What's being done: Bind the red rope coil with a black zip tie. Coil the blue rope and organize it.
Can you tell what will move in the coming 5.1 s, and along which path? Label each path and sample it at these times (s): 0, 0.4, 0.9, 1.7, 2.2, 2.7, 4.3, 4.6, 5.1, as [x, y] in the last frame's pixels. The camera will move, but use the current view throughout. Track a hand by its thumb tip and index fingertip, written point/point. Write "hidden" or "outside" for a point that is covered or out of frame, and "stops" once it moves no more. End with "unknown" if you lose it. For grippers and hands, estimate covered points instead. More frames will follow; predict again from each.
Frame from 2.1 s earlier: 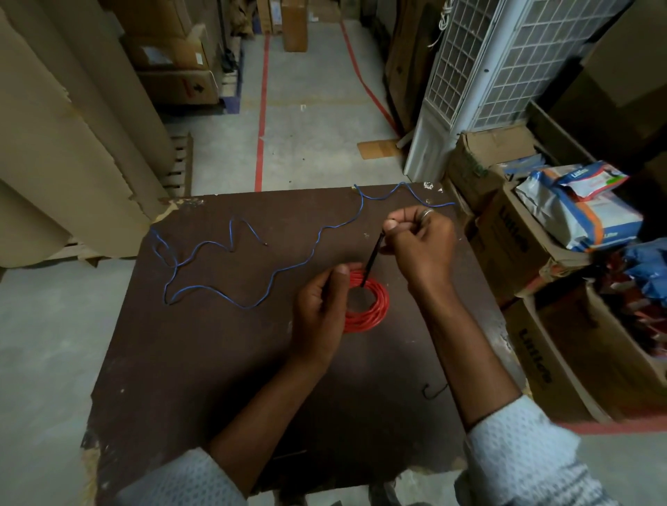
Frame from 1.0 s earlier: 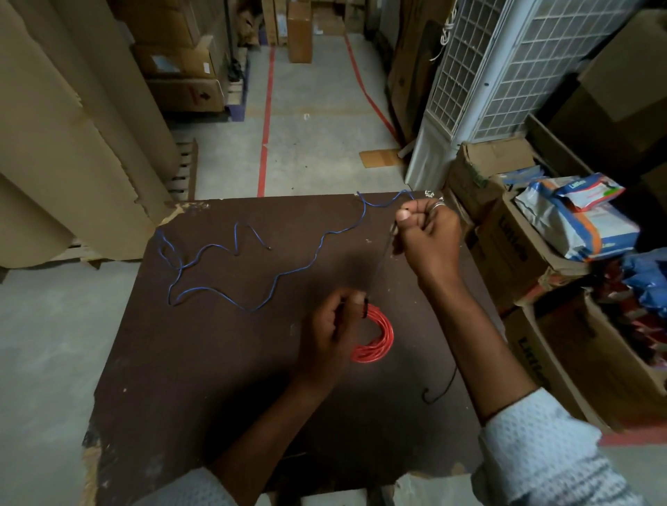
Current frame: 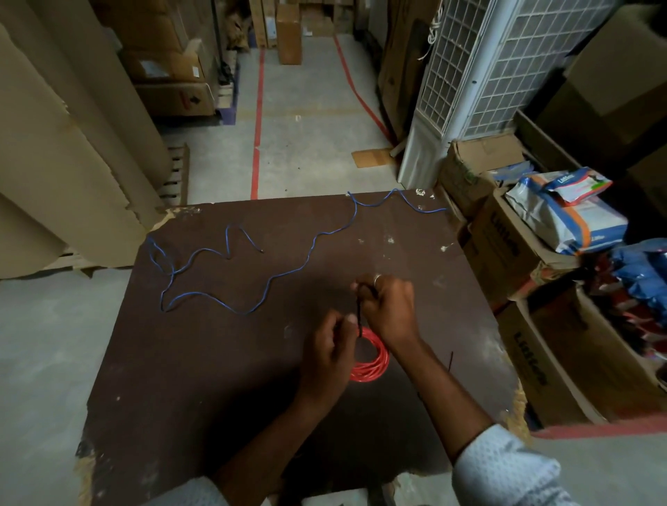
red rope coil: [366, 355] [363, 341] [407, 342] [464, 319] [465, 320] [473, 315] stops
black zip tie: [359, 309] [372, 286] [410, 308] [468, 291] stops
blue rope: [255, 307] [255, 307] [255, 307] [255, 307] [255, 307] [255, 307] [209, 297] [207, 300] [191, 233]
left hand: [350, 316]/[349, 338] [339, 304]/[353, 318] [392, 307]/[389, 328] [451, 307]/[450, 312] [457, 316]/[453, 318] [420, 293]/[420, 305] [124, 324]/[135, 330] [105, 289]/[116, 291] [89, 136]/[105, 145]
right hand: [363, 289]/[355, 291] [374, 280]/[374, 286] [411, 305]/[409, 309] [474, 312]/[470, 309] [478, 318]/[475, 314] [517, 295]/[515, 287] [210, 245]/[210, 245] [196, 214]/[191, 213] [183, 124]/[164, 123]

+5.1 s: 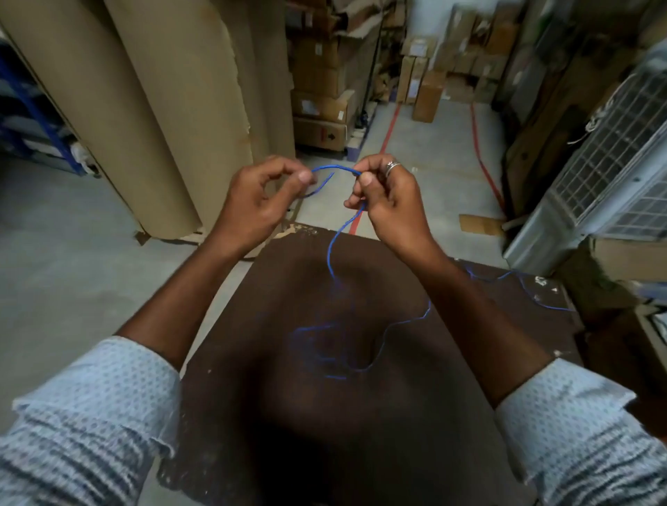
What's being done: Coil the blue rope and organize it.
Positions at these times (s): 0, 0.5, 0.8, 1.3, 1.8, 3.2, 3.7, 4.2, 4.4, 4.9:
blue rope: [331, 261] [442, 272] [445, 287] [340, 256] [397, 214] [373, 268] [446, 298] [398, 260] [361, 266] [345, 271]
left hand: [304, 174]/[308, 181] [371, 205]/[382, 229] [371, 166]/[388, 165] [280, 116]/[283, 105] [368, 212]/[375, 255] [342, 237]/[347, 253] [460, 340]/[419, 380] [404, 243]/[408, 291] [331, 178]/[352, 188] [335, 200]/[348, 214]
right hand: [367, 177]/[355, 174] [437, 165]/[427, 159] [397, 189]/[389, 195] [353, 282]/[340, 296] [429, 210]/[418, 212] [459, 273]/[449, 256] [458, 228]/[446, 229] [392, 305]/[398, 317] [376, 332]/[371, 342] [385, 338]/[372, 348]

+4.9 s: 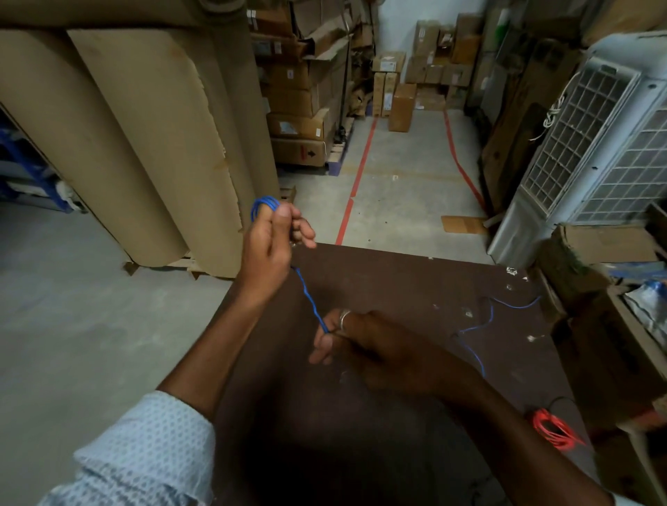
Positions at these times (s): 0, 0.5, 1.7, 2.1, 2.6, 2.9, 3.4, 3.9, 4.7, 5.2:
blue rope: [299, 273] [318, 255] [277, 274] [307, 283] [314, 216] [258, 184] [317, 226] [343, 251] [304, 220] [260, 199]
left hand: [283, 209]/[298, 220] [300, 242]/[305, 288] [246, 182]/[269, 194] [290, 233]/[306, 275] [279, 177]/[316, 232] [236, 152]/[278, 162] [312, 211]/[335, 225] [331, 214]/[354, 266] [288, 178]/[307, 194] [278, 194]/[282, 186]
right hand: [335, 330]/[326, 341] [364, 223]/[381, 245] [301, 318]/[288, 301] [338, 267]/[345, 273] [345, 214]/[346, 239] [324, 292]/[320, 316] [351, 239]/[342, 253] [375, 177]/[370, 197] [341, 294]/[351, 310] [343, 317]/[343, 326]

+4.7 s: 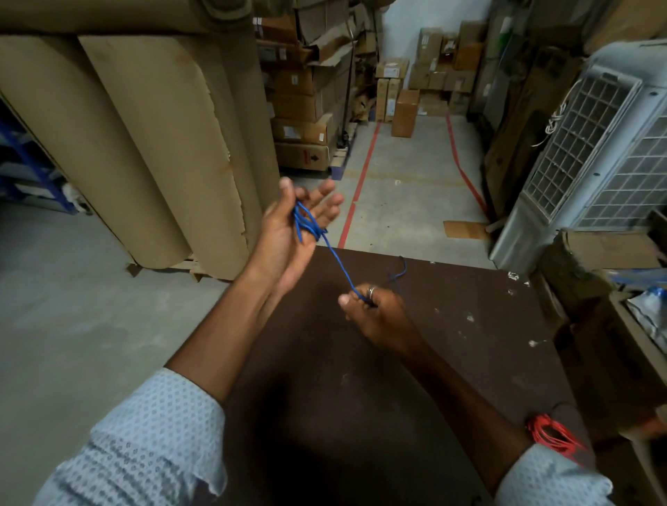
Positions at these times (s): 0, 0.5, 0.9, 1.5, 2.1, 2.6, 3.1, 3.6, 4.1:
blue rope: [307, 222] [264, 201] [338, 270] [327, 228] [306, 245] [359, 316] [293, 210] [277, 256] [329, 287]
left hand: [292, 181]/[311, 197] [281, 197]/[286, 189] [328, 238]/[358, 284] [310, 188]/[340, 213] [320, 239]/[328, 264] [359, 272]/[353, 324] [259, 176]/[287, 201] [265, 215]/[283, 242] [321, 244]/[334, 306]
right hand: [342, 296]/[353, 312] [344, 318]/[344, 327] [384, 232]/[381, 233] [354, 276]/[361, 297] [371, 298]/[380, 311] [405, 205]/[413, 243] [330, 301]/[321, 344] [354, 273]/[376, 310] [382, 183]/[394, 211]

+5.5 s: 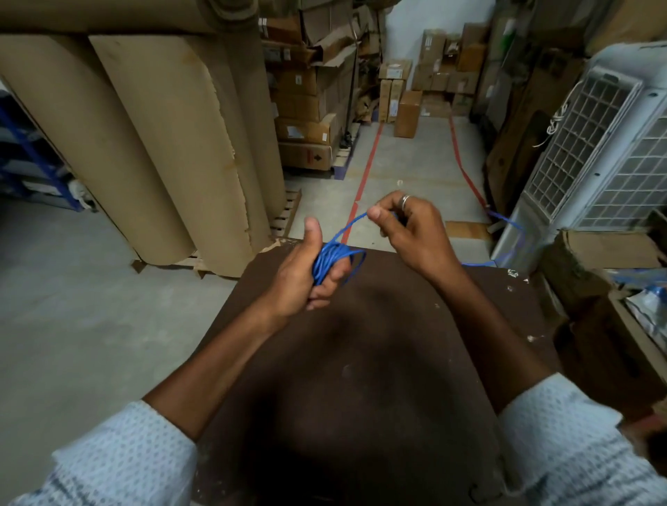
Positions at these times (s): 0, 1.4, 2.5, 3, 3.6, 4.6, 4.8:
blue rope: [333, 260] [324, 260] [335, 273] [364, 305] [362, 304] [358, 294] [359, 293]
left hand: [312, 217]/[338, 278] [307, 224]/[318, 270] [312, 237]/[365, 274] [354, 264]/[371, 330] [346, 260]/[360, 312] [338, 254]/[362, 285] [333, 246]/[363, 283]
right hand: [371, 206]/[375, 219] [361, 263]/[353, 261] [346, 283]/[349, 286] [391, 263]/[387, 267] [382, 275]/[363, 292] [396, 262]/[375, 282] [395, 265]/[371, 280]

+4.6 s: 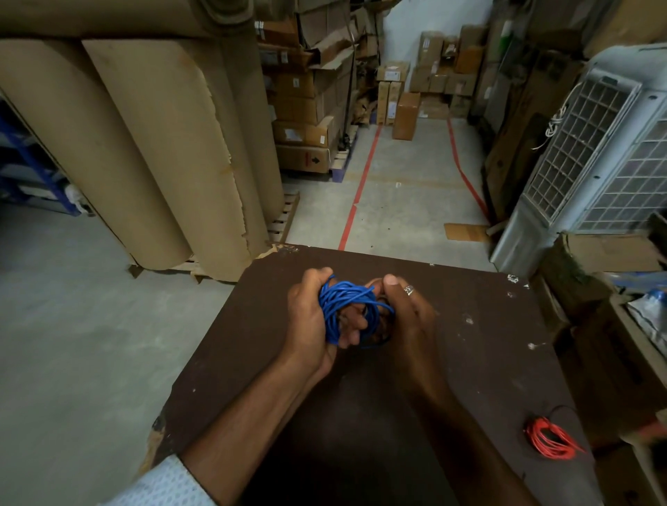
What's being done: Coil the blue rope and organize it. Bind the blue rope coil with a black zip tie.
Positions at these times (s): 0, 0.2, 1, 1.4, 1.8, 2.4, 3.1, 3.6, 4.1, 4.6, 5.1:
blue rope: [352, 310] [354, 309] [351, 313] [351, 313] [350, 311] [364, 299] [372, 309] [393, 308] [430, 345] [451, 388] [441, 404]
black zip tie: [524, 481] [524, 481] [524, 481] [524, 481] [524, 481] [524, 481] [524, 481] [524, 481] [524, 481] [528, 478] [500, 468]
left hand: [331, 268]/[356, 301] [325, 259]/[357, 300] [330, 260]/[371, 294] [324, 254]/[338, 294] [309, 252]/[324, 262] [350, 278]/[356, 262] [352, 267]/[364, 305] [374, 272]/[393, 302] [409, 310]/[418, 347] [433, 354]/[437, 387] [427, 368]/[427, 404]
right hand: [392, 276]/[370, 297] [390, 279]/[366, 294] [378, 279]/[350, 293] [387, 274]/[367, 299] [366, 274]/[349, 292] [396, 269]/[375, 288] [401, 282]/[388, 280] [425, 287]/[417, 295] [476, 335]/[454, 342] [522, 487]/[535, 502] [500, 492]/[509, 499]

